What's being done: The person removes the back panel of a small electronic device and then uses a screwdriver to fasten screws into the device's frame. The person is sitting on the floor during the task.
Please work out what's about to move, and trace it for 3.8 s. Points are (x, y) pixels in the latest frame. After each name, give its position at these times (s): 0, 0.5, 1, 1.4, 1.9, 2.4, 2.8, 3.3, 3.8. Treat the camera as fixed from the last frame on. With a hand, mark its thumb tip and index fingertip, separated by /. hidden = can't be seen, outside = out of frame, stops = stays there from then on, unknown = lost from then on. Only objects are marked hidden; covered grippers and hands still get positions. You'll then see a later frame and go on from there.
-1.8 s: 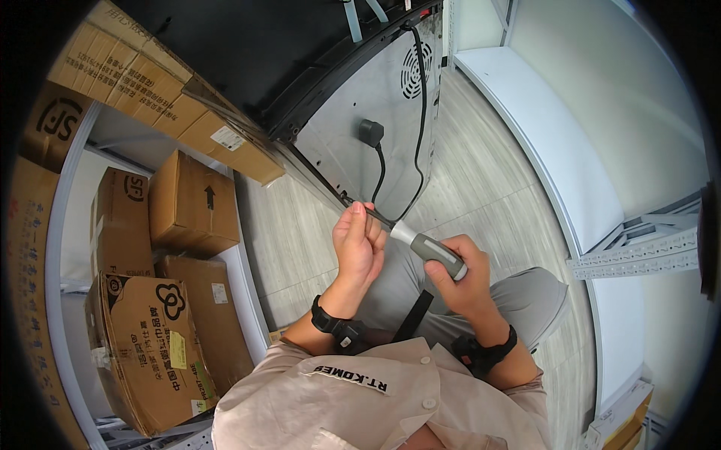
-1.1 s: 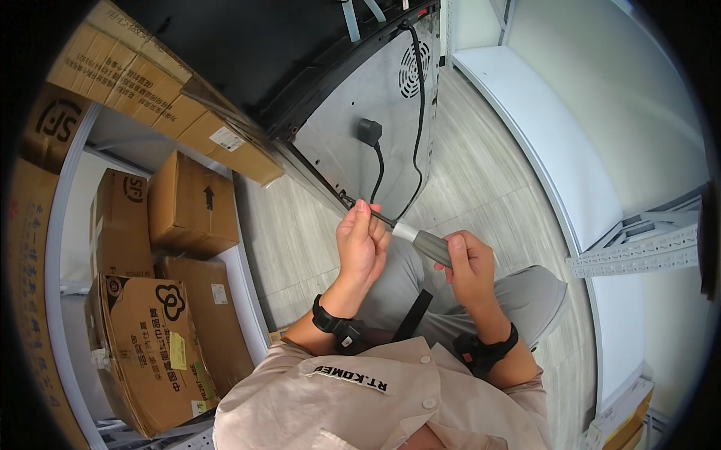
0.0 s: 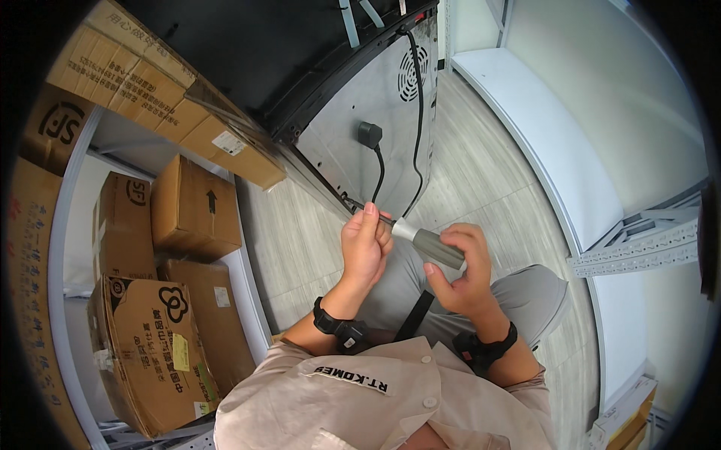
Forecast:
gray and white screwdriver: (415, 236) (415, 234) (417, 234) (418, 231) (416, 233) (415, 236) (411, 242) (446, 250) (457, 249)
left hand: (368, 203)/(385, 218) (369, 204)/(385, 218) (371, 206)/(389, 215) (369, 205)/(387, 211) (364, 202)/(380, 208) (340, 200)/(358, 193) (342, 200)/(355, 196) (359, 214)/(368, 224) (372, 204)/(381, 223)
right hand: (436, 260)/(446, 241) (435, 254)/(447, 234) (438, 254)/(446, 235) (439, 251)/(449, 233) (436, 255)/(448, 227) (432, 262)/(443, 228) (427, 270)/(438, 249) (469, 267)/(489, 243) (480, 264)/(502, 246)

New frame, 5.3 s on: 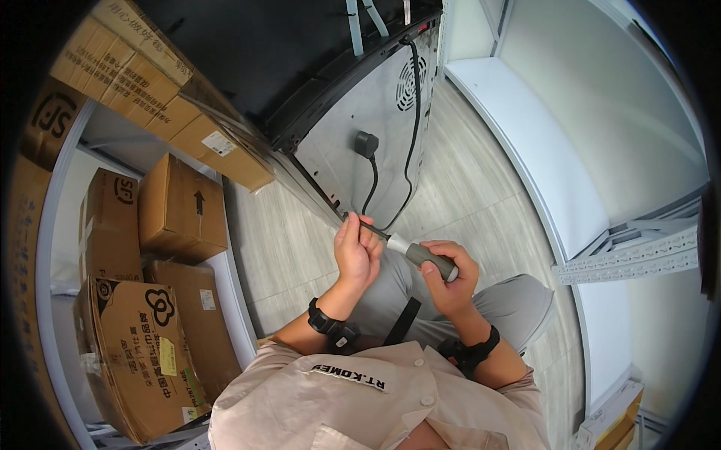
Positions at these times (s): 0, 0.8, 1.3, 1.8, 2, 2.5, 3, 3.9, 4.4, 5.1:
left hand: (349, 213)/(366, 222) (350, 212)/(366, 221) (352, 213)/(366, 219) (351, 212)/(365, 220) (351, 212)/(366, 220) (353, 210)/(367, 219) (346, 212)/(362, 220) (348, 213)/(362, 222) (347, 215)/(358, 205) (339, 213)/(352, 202)
right hand: (428, 263)/(432, 251) (428, 262)/(433, 250) (427, 265)/(432, 253) (427, 264)/(433, 253) (428, 263)/(432, 251) (436, 246)/(427, 261) (418, 277)/(421, 256) (421, 269)/(426, 247) (425, 265)/(436, 245) (430, 258)/(435, 243)

